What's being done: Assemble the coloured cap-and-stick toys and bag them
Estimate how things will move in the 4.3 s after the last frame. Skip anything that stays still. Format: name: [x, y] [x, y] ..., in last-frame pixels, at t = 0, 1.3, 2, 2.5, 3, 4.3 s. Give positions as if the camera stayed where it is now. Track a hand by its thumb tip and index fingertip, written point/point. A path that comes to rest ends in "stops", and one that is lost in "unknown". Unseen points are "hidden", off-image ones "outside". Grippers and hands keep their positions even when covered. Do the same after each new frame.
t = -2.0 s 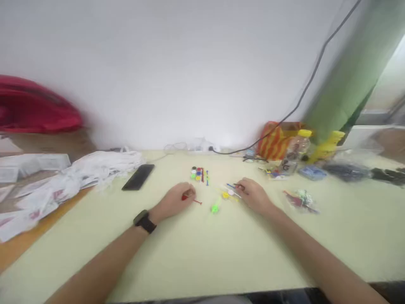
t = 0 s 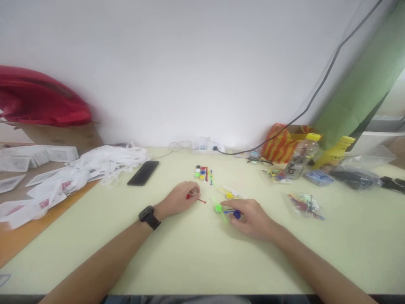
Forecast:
black cap: [259, 204] [259, 204] [259, 204] [259, 204] [259, 204] [235, 198]
black stick: [230, 209] [237, 201] [238, 196] [245, 202] [245, 202] hidden
blue cap: [237, 215] [244, 207] [239, 205] [236, 204] stops
blue stick: [230, 212] [238, 204] [239, 198] [245, 196] stops
green cap: [218, 209] hidden hidden [241, 187] stops
green stick: [221, 212] hidden hidden [241, 185] stops
yellow cap-and-stick toy: [230, 196] [234, 190] [239, 182] stops
left hand: [198, 195]/[199, 195] [196, 184]/[197, 190] [196, 188]/[191, 195] [196, 188]/[192, 194] [199, 192]/[197, 197] [202, 198]/[199, 204]
right hand: [236, 218]/[221, 208] [244, 208]/[229, 196] [235, 204]/[237, 195] [248, 192]/[245, 189] [259, 182]/[260, 180] [236, 202]/[231, 200]

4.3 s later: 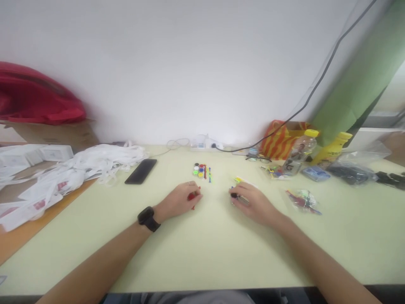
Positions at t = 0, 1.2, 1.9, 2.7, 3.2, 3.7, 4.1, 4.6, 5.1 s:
black cap: [234, 195] [225, 203] [219, 204] stops
black stick: hidden [231, 181] [224, 193] [219, 201] stops
left hand: [201, 195]/[198, 201] [220, 221]/[233, 210] [213, 204]/[211, 200] [213, 205]/[219, 206] [215, 206]/[218, 207] [215, 209]/[219, 208] [217, 211]/[220, 209] [206, 193]/[208, 188] [202, 189]/[204, 187]
right hand: [235, 199]/[230, 197] [238, 188]/[236, 191] [231, 196]/[231, 201] [227, 204]/[225, 207] [227, 204]/[225, 209] [226, 203]/[224, 208] [226, 203]/[224, 208] [229, 196]/[226, 189] [245, 177]/[243, 187]

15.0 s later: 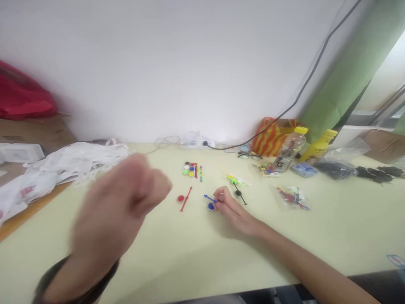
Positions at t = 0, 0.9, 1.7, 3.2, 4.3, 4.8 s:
blue stick: [213, 199] [202, 204] [210, 208] [207, 212] stops

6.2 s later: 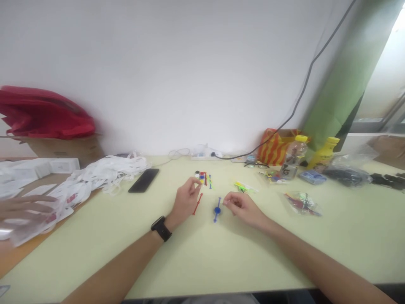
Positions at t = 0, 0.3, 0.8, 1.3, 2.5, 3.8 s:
red cap: hidden hidden hidden hidden [206, 207] [215, 208]
red stick: [197, 203] [197, 203] [197, 203] [197, 203] [215, 207] [215, 207]
blue cap: [217, 211] [217, 211] [217, 211] [218, 211] [243, 197] [243, 197]
blue stick: [217, 209] [217, 209] [217, 209] [217, 209] [242, 196] [242, 196]
left hand: [199, 188]/[200, 188] [198, 186]/[203, 189] [194, 189]/[204, 186] [195, 191]/[202, 192] [212, 209]/[213, 214] [216, 210]/[219, 210]
right hand: [222, 202]/[225, 208] [223, 203]/[225, 209] [225, 206]/[224, 210] [223, 215]/[215, 211] [227, 211]/[219, 210] [228, 208]/[229, 214]

